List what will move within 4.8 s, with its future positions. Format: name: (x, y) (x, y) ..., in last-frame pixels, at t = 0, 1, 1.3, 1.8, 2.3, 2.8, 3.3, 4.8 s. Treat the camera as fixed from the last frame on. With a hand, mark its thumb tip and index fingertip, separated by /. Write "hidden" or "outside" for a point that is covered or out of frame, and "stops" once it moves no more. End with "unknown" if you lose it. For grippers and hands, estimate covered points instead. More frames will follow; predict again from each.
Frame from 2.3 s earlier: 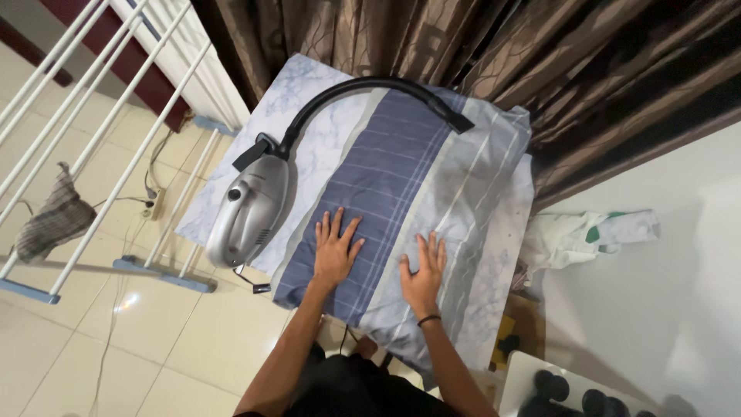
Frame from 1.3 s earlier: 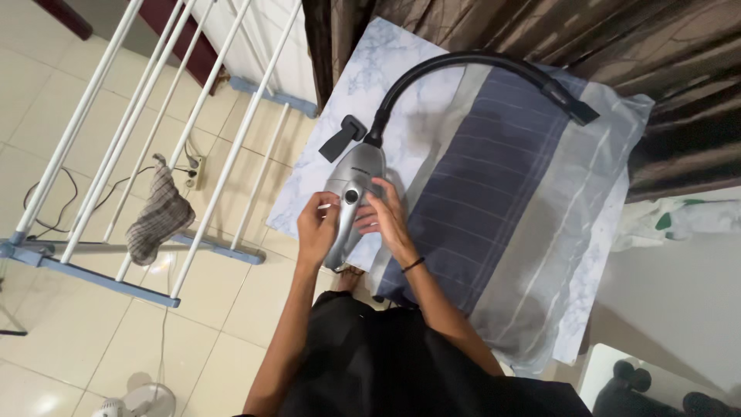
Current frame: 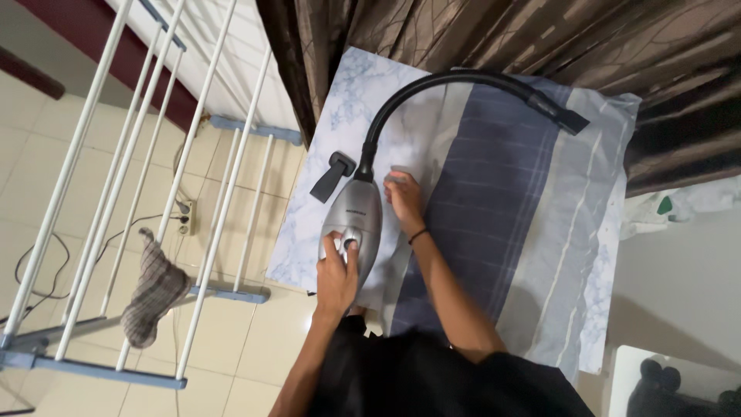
silver handheld vacuum with black hose: (354, 220) (360, 217) (371, 214) (370, 216) (377, 222) (387, 227) (377, 250) outside
left hand: (352, 242)/(340, 233) (358, 256)/(342, 226) (363, 253)/(351, 222) (365, 249)/(354, 221) (370, 251)/(358, 224) (378, 257)/(364, 229) (360, 282)/(343, 259) outside
right hand: (388, 182)/(389, 174) (427, 72)/(437, 71) (570, 59)/(562, 65) (625, 129)/(627, 131) (603, 194)/(610, 187) (601, 223)/(597, 197) (603, 214)/(626, 194) (603, 230)/(579, 236)

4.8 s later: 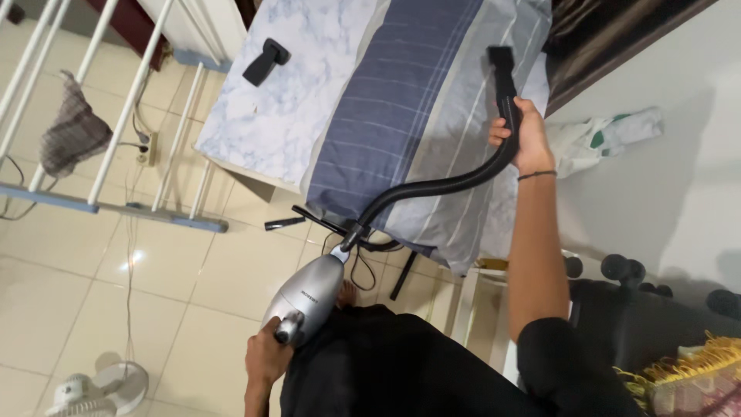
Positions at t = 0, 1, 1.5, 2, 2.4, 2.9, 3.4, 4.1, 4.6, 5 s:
silver handheld vacuum with black hose: (308, 297) (272, 318) (265, 301) (264, 288) (293, 236) (351, 176) (308, 161) (286, 130) stops
left hand: (296, 335)/(281, 320) (271, 348)/(256, 345) (263, 337)/(250, 336) (257, 329)/(244, 327) (290, 270)/(282, 277) (362, 208)/(352, 214) (308, 189)/(297, 196) (284, 156)/(271, 156) (282, 158)/(269, 160) (282, 157)/(277, 164)
right hand: (519, 96)/(499, 105) (431, 203)/(443, 181) (426, 197)/(443, 176) (437, 162)/(454, 142) (433, 178)/(448, 156) (449, 146)/(470, 127) (452, 126)/(478, 117) (437, 107)/(471, 118) (443, 101)/(445, 103) (446, 95)/(447, 95)

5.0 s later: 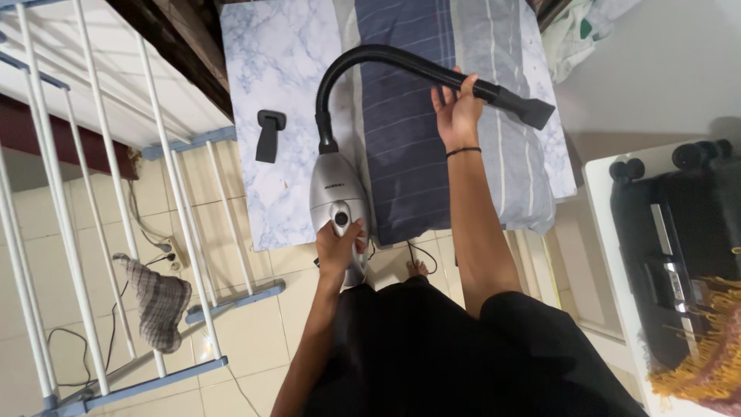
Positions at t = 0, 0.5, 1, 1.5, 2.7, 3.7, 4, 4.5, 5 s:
silver handheld vacuum with black hose: (337, 195) (340, 191) (347, 204) (337, 209) (403, 246) (610, 198) (628, 180) (612, 190) (619, 225)
blue and grey striped pillow: (440, 116) (440, 116) (440, 116) (440, 116) (440, 116) (440, 116) (440, 116) (434, 98) (419, 129)
left hand: (359, 220)/(356, 228) (348, 207)/(326, 188) (412, 112)/(427, 87) (384, 125)/(380, 113) (340, 52)/(341, 28) (500, 46)/(489, 34) (435, 115)/(407, 102) (403, 166)/(368, 162) (378, 199)/(350, 208)
right hand: (475, 76)/(470, 74) (443, 65)/(446, 56) (405, 129)/(403, 120) (477, 167)/(494, 155) (439, 277)/(430, 242) (635, 251)/(656, 219) (652, 233)/(669, 200) (644, 235)/(658, 203) (650, 273)/(659, 244)

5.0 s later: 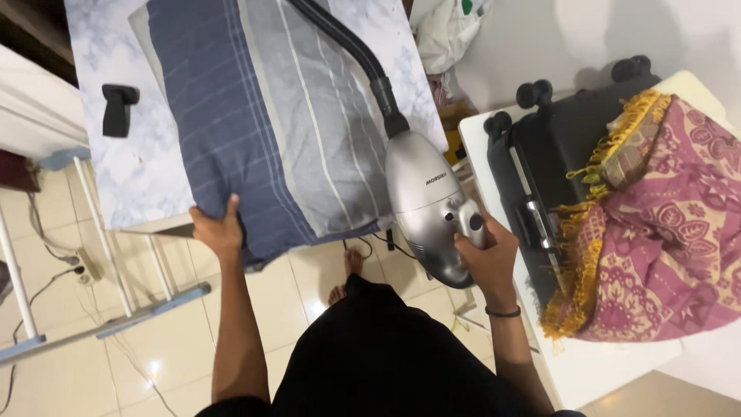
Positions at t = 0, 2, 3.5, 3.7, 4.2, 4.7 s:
silver handheld vacuum with black hose: (428, 195) (503, 155) (379, 93) (385, 85) (395, 80) (404, 62)
blue and grey striped pillow: (266, 125) (233, 142) stops
left hand: (234, 196)/(205, 208) outside (292, 101)/(281, 80) (288, 97)/(278, 75) (292, 119)/(284, 107) (263, 146)/(245, 119)
right hand: (458, 237)/(464, 209) (540, 211)/(548, 182) (404, 113)/(407, 109) (414, 100)/(416, 94) (426, 98)/(429, 89) (435, 80)/(437, 64)

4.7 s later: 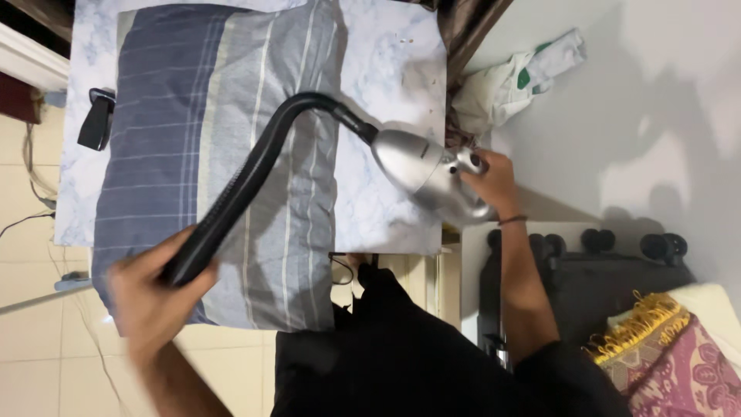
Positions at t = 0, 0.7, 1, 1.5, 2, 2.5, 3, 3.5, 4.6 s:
silver handheld vacuum with black hose: (424, 169) (397, 113) (394, 113) (410, 142) (395, 146) (389, 144) (389, 142) (360, 143) (375, 141)
left hand: (209, 264)/(196, 226) (189, 409)/(187, 397) (135, 356)/(134, 357) (179, 259)/(175, 238) (196, 255)/(146, 255) (213, 216)/(202, 214) (184, 225)/(196, 226) (213, 209)/(221, 203) (210, 198)/(188, 168)
right hand: (462, 172)/(471, 153) (424, 68)/(411, 69) (418, 70)/(409, 66) (420, 98)/(419, 102) (409, 104)/(402, 109) (418, 104)/(399, 108) (408, 151)/(402, 125) (212, 248)/(228, 197) (256, 177)/(275, 138)

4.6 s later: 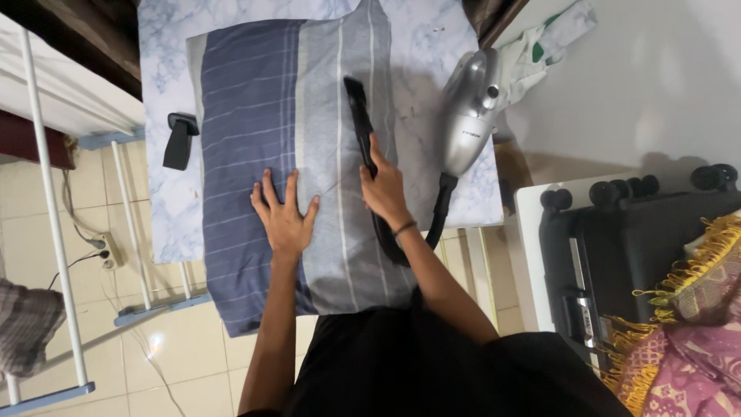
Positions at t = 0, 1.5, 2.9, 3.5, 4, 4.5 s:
silver handheld vacuum with black hose: (470, 118) (482, 129) (479, 146) (486, 184) (507, 197) (497, 208)
left hand: (318, 198)/(295, 173) (485, 122)/(477, 93) (464, 145)/(449, 133) (448, 203)/(435, 172) (452, 330)/(438, 304) (446, 331)/(436, 334)
right hand: (361, 170)/(373, 133) (501, 214)/(505, 201) (479, 256)/(490, 229) (444, 262)/(459, 229) (472, 251)/(474, 228) (469, 277)/(466, 249)

